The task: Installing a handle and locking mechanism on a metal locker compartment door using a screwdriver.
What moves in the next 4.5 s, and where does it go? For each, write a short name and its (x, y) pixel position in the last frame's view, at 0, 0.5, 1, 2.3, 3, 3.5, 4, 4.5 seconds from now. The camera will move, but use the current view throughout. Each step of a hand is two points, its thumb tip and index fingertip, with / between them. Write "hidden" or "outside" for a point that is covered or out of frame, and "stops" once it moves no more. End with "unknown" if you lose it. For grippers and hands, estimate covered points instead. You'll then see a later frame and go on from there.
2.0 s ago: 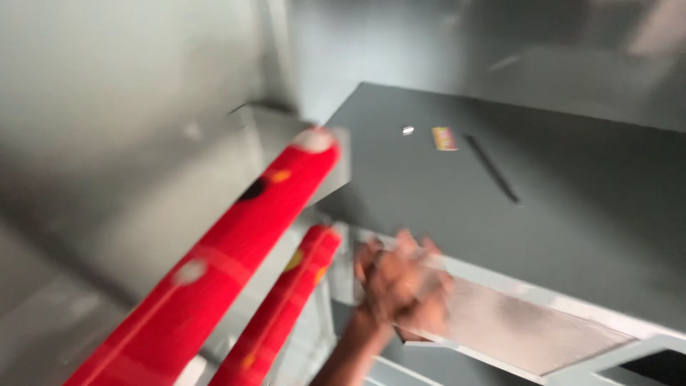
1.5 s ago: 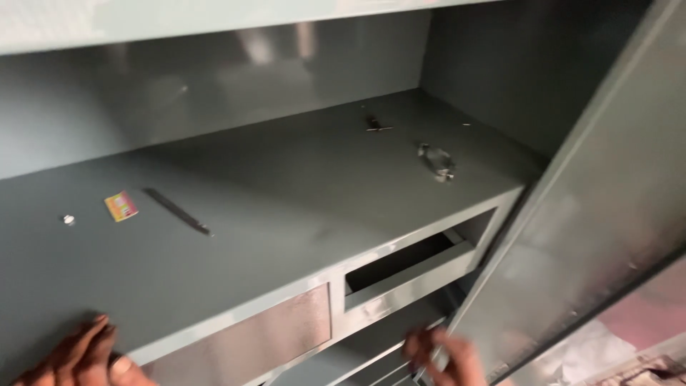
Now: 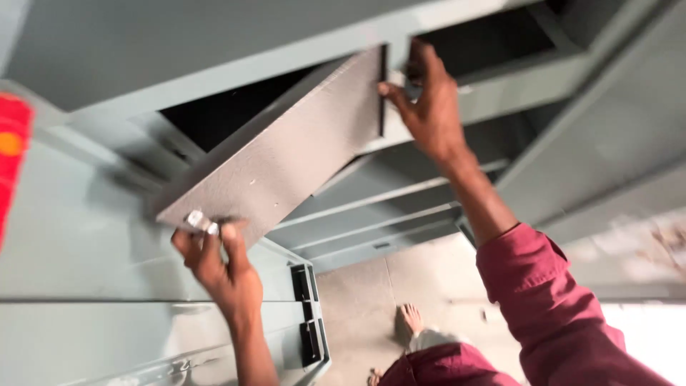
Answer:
textured silver compartment door: (281, 150) (302, 162) (315, 169) (315, 169) (306, 164) (334, 159) (330, 167) (332, 159)
small chrome pull handle: (204, 224) hidden hidden (356, 313) (307, 257) (354, 213) (368, 213) (354, 215)
right hand: (381, 95)/(408, 56) (413, 148)/(411, 145) (413, 155)/(414, 157) (389, 326)/(381, 320) (326, 244)/(320, 243) (354, 223)/(353, 224) (363, 218)/(366, 212) (351, 225)/(358, 216)

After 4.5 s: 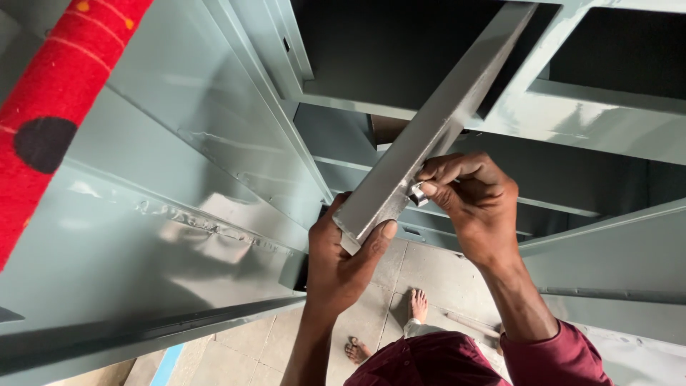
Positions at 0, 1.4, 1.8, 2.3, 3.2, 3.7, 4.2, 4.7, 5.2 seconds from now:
textured silver compartment door: (431, 131) (421, 121) (417, 116) (412, 116) (414, 112) (411, 112) (407, 112) (403, 113) (390, 111)
small chrome pull handle: (417, 194) (380, 180) (372, 179) (373, 178) (372, 173) (372, 171) (373, 172) (374, 170) (363, 172)
left hand: (392, 225)/(383, 210) (391, 191)/(302, 212) (387, 193)/(339, 183) (388, 192)/(323, 203) (389, 189)/(338, 184) (391, 191)/(349, 176) (390, 190)/(349, 176) (389, 194)/(363, 177) (392, 192)/(356, 185)
right hand: (426, 188)/(440, 182) (384, 175)/(396, 169) (382, 174)/(393, 169) (384, 171)/(392, 168) (381, 172)/(389, 163) (381, 167)/(390, 164) (381, 165)/(394, 164) (399, 183)/(400, 175) (346, 221)/(370, 199)

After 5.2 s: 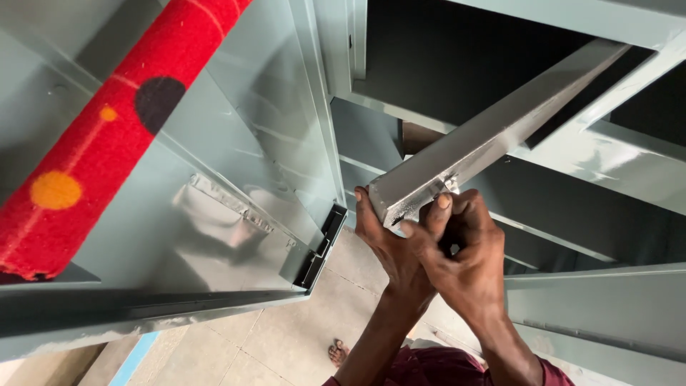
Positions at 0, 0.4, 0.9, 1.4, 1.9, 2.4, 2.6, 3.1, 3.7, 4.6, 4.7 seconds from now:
textured silver compartment door: (493, 134) (495, 135) (491, 135) (513, 144) (513, 144) (560, 154) (573, 146) (573, 127) (586, 127) (543, 151) (546, 153)
small chrome pull handle: (449, 188) (453, 187) (448, 185) (460, 196) (460, 196) (461, 198) hidden hidden hidden (480, 180) (486, 177)
small metal screw: hidden hidden hidden hidden hidden hidden hidden hidden hidden (449, 246) (453, 215)
left hand: (464, 214)/(441, 199) (452, 211)/(447, 189) (451, 210)/(441, 188) (423, 229)/(444, 225) (476, 309)/(470, 283) (431, 214)/(467, 200) (449, 205)/(472, 194) (471, 193)/(476, 179) (477, 191)/(490, 173) (465, 185)/(490, 165) (461, 186)/(485, 172)
right hand: (409, 230)/(439, 215) (505, 202)/(495, 219) (449, 185)/(460, 182) (500, 226)/(498, 226) (483, 275)/(476, 283) (481, 276)/(474, 295) (513, 256)/(503, 271) (511, 198)/(511, 205) (489, 255)/(486, 255) (461, 255)/(459, 248) (452, 229)/(451, 223)

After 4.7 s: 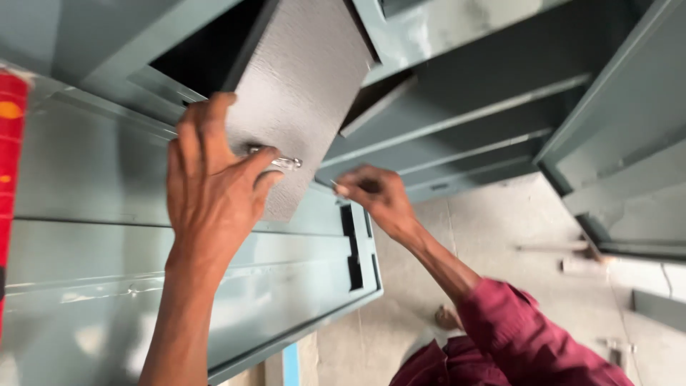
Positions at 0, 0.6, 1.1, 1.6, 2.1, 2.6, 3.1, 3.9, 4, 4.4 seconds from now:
textured silver compartment door: (298, 102) (301, 111) (297, 115) (301, 120) (296, 102) (299, 97) (293, 101) (287, 107) (286, 107) (291, 101)
small chrome pull handle: (279, 161) (294, 164) (285, 168) (271, 171) (264, 167) (277, 164) (274, 167) (271, 166) stops
small metal screw: (333, 184) (307, 174) (300, 173) hidden hidden hidden (291, 171) (292, 169) hidden hidden
left hand: (272, 183)/(269, 161) (280, 173)/(278, 166) (275, 172)/(274, 166) (289, 182)/(236, 92) (277, 176)/(232, 86) (267, 174)/(271, 168) (262, 173)/(271, 168) (264, 173)/(267, 166) (259, 177)/(266, 168) (264, 175)/(269, 155)
right hand: (341, 195)/(339, 190) (316, 183)/(312, 177) (303, 178)/(296, 167) (292, 192)/(294, 186) (286, 188)/(286, 181) (312, 183)/(306, 174) (294, 183)/(296, 167) (297, 177)/(297, 165) (302, 172)/(298, 162) (282, 180)/(279, 166)

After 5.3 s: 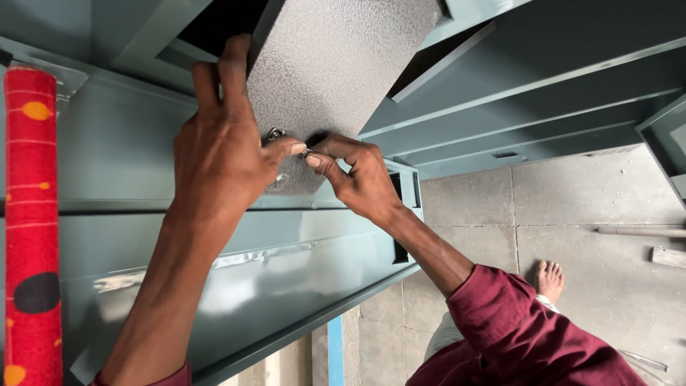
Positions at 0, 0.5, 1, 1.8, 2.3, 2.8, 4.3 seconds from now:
small chrome pull handle: (287, 142) (305, 147) (298, 141) (305, 143) (305, 143) (300, 142) hidden
left hand: (300, 149)/(238, 37) (291, 151)/(291, 141) (280, 145)/(286, 140) (288, 144)/(293, 141) (291, 141)/(293, 140) (303, 149)/(275, 49) (353, 187)/(333, 176)
right hand: (308, 164)/(310, 159) (335, 159)/(330, 140) (340, 157)/(336, 150) (331, 152)/(329, 145) (329, 152)/(329, 145) (324, 150)/(327, 153) (555, 280)/(550, 275)

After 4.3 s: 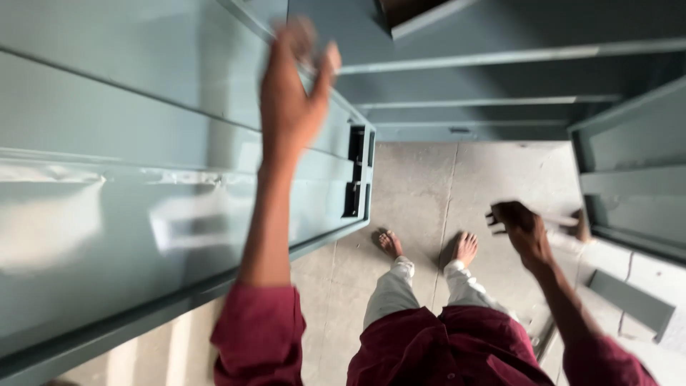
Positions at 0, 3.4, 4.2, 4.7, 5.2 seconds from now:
left hand: (331, 67)/(307, 52) outside outside outside outside

